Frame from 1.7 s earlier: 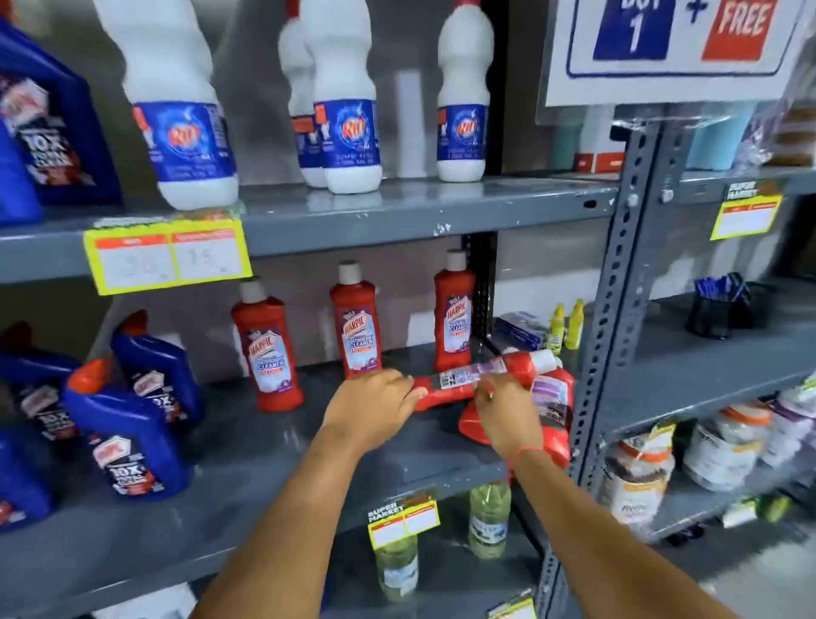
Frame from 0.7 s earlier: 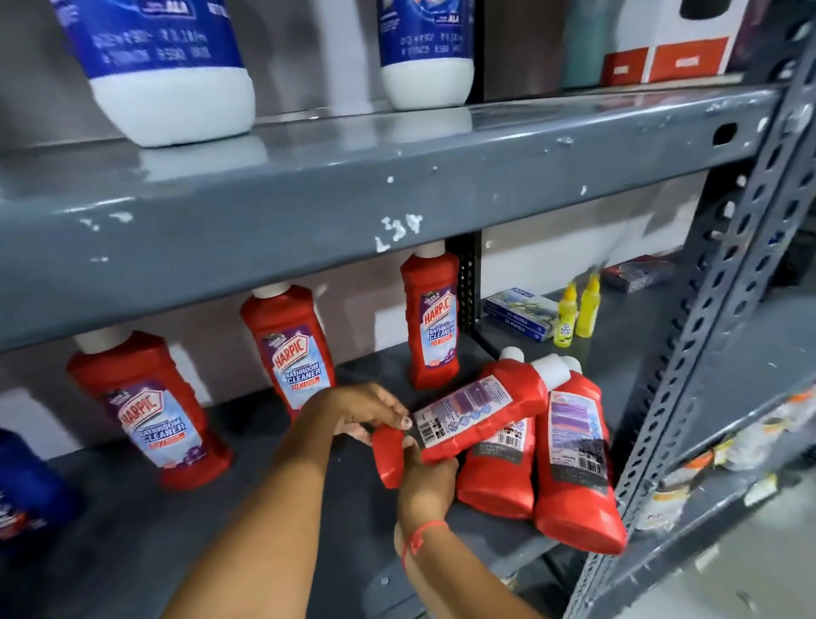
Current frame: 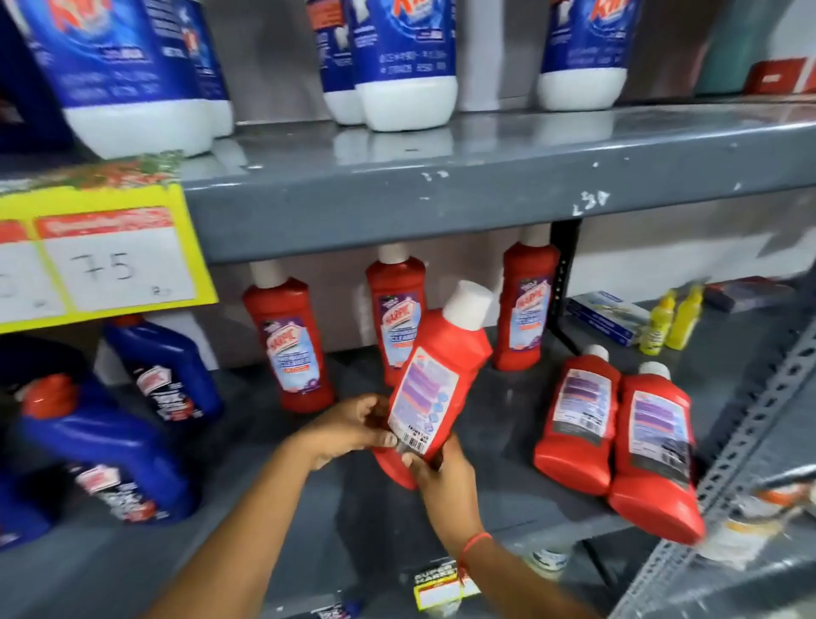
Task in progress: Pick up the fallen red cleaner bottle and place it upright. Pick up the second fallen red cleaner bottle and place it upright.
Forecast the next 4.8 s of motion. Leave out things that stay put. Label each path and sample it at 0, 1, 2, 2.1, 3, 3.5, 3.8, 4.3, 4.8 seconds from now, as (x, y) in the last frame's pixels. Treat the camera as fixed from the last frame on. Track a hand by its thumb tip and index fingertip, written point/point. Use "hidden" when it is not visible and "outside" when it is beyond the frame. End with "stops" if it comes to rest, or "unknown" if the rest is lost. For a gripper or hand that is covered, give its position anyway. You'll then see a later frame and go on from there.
red Harpic cleaner bottle: (431, 387) (273, 414) (263, 416) stops
red Harpic cleaner bottle: (580, 419) (580, 419) (580, 419) (580, 419) (580, 419) (571, 411) (566, 419) (507, 398) (426, 381)
left hand: (396, 441)/(404, 414) (283, 480)/(277, 445) (279, 494)/(271, 453) (280, 491)/(267, 454) (504, 445)/(505, 447) (544, 425)/(546, 434) (526, 429)/(529, 433) (477, 453)/(484, 435) (420, 446)/(409, 416)
right hand: (404, 458)/(416, 433) (308, 479)/(307, 456) (300, 498)/(298, 456) (302, 492)/(299, 453) (548, 413)/(558, 399) (571, 439)/(580, 423) (567, 442)/(552, 432) (501, 471)/(510, 428) (442, 450)/(445, 407)

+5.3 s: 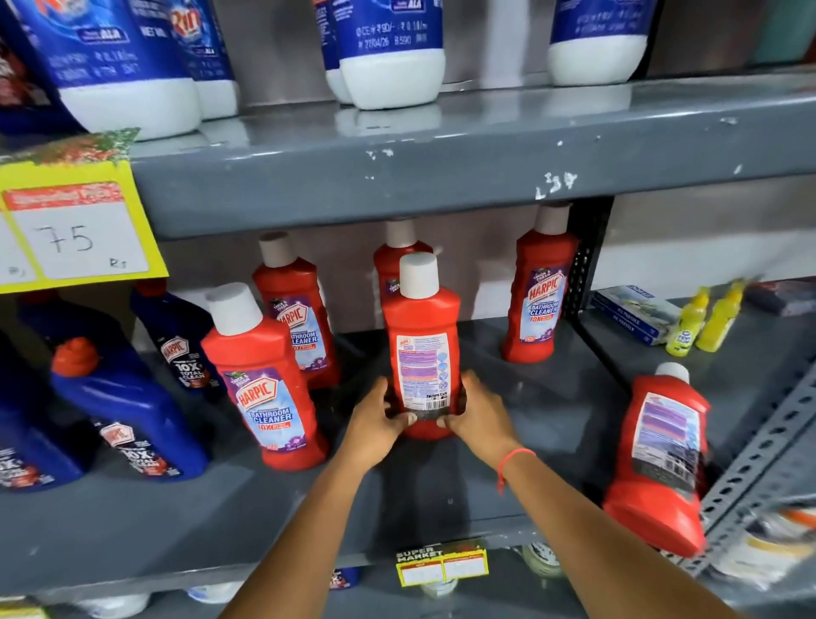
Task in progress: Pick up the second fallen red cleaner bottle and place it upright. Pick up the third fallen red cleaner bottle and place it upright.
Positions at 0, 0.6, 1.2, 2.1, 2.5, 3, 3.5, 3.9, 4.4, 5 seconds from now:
red Harpic cleaner bottle: (662, 453) (662, 453) (662, 453) (662, 453) (656, 451) (619, 446) (595, 360) (573, 340) (569, 339) (567, 343)
left hand: (415, 413)/(401, 381) (399, 427)/(409, 416) (400, 431)/(398, 387) (445, 475)/(441, 469) (612, 453)/(610, 453) (603, 461)/(598, 451) (587, 415)/(575, 374) (567, 394)/(551, 350) (534, 381)/(546, 368) (540, 397)/(539, 361)
right hand: (439, 422)/(447, 385) (429, 438)/(431, 399) (425, 436)/(426, 400) (531, 387)/(522, 387) (646, 435)/(670, 422) (609, 459)/(610, 446) (587, 409)/(609, 373) (560, 390)/(587, 353) (569, 390)/(582, 352) (558, 405)/(563, 362)

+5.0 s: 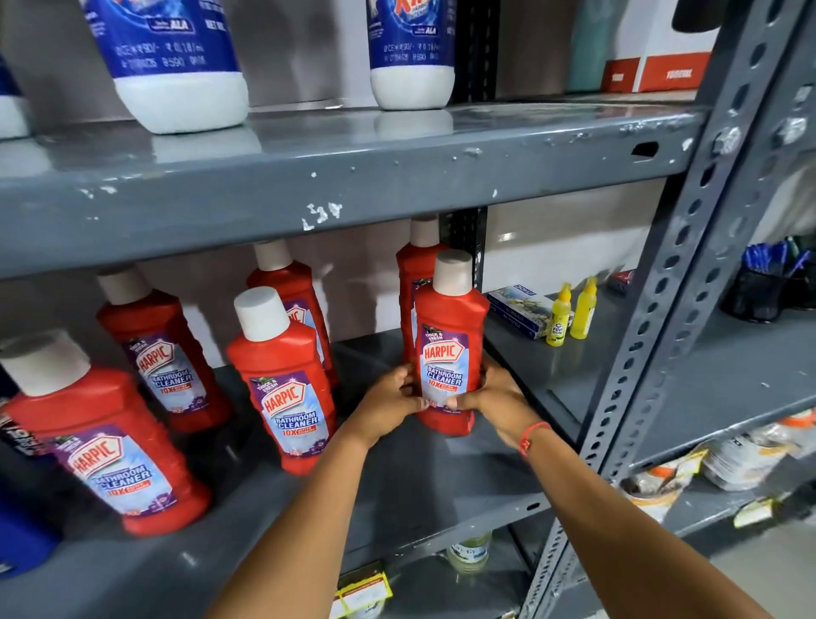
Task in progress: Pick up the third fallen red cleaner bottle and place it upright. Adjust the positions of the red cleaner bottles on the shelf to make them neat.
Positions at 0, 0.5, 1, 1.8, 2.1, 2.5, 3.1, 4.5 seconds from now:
red Harpic cleaner bottle: (284, 388) (284, 388) (284, 388) (284, 388) (284, 388) (290, 389) (296, 409) (312, 413)
red Harpic cleaner bottle: (447, 350) (447, 343) (448, 344) (471, 372) stops
left hand: (429, 405)/(428, 370) (440, 411)/(428, 385) (437, 417)/(426, 399) (448, 454)/(437, 432) (352, 465)/(344, 458) (294, 464)/(291, 445) (299, 489)/(291, 469) (143, 517)/(146, 489)
right hand: (444, 411)/(449, 368) (462, 408)/(464, 385) (459, 414)/(459, 384) (480, 445)/(483, 424) (407, 488)/(403, 488) (328, 461)/(329, 432) (336, 488)/(338, 462) (175, 512)/(187, 484)

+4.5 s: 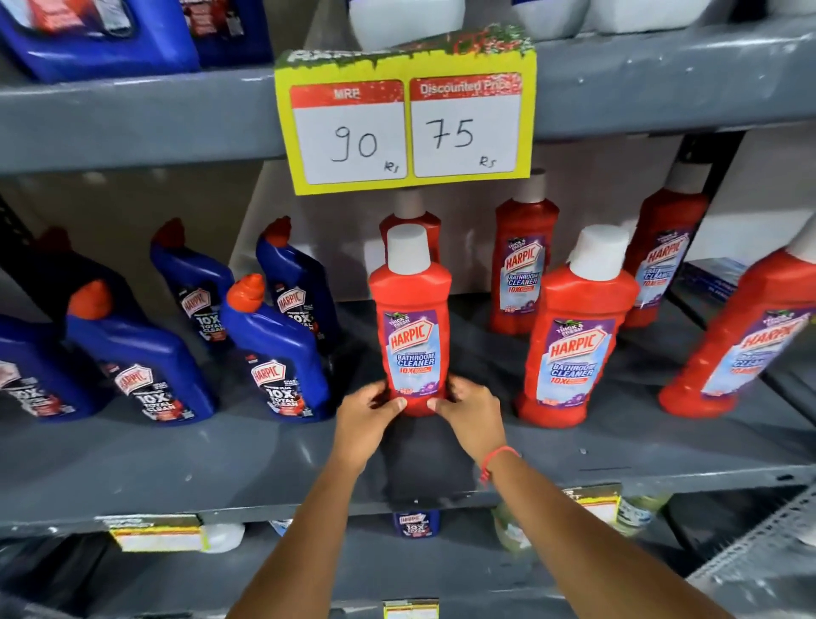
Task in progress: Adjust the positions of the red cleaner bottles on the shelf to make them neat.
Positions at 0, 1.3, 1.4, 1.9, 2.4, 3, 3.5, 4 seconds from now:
red Harpic cleaner bottle: (411, 329) (423, 350) stops
red Harpic cleaner bottle: (574, 338) (574, 338) (574, 338) (560, 337) (562, 336) (555, 336) stops
left hand: (404, 400)/(399, 380) (408, 436)/(410, 433) (438, 454)/(437, 468) (513, 406)/(504, 387) (537, 408)/(523, 395) (528, 408)/(514, 399) (688, 410)/(658, 378) (699, 396)/(684, 376)
right hand: (429, 402)/(432, 383) (473, 431)/(468, 411) (522, 440)/(502, 424) (573, 419)/(577, 393) (577, 412)/(572, 394) (570, 415)/(566, 392) (732, 408)/(741, 391) (724, 408)/(707, 386)

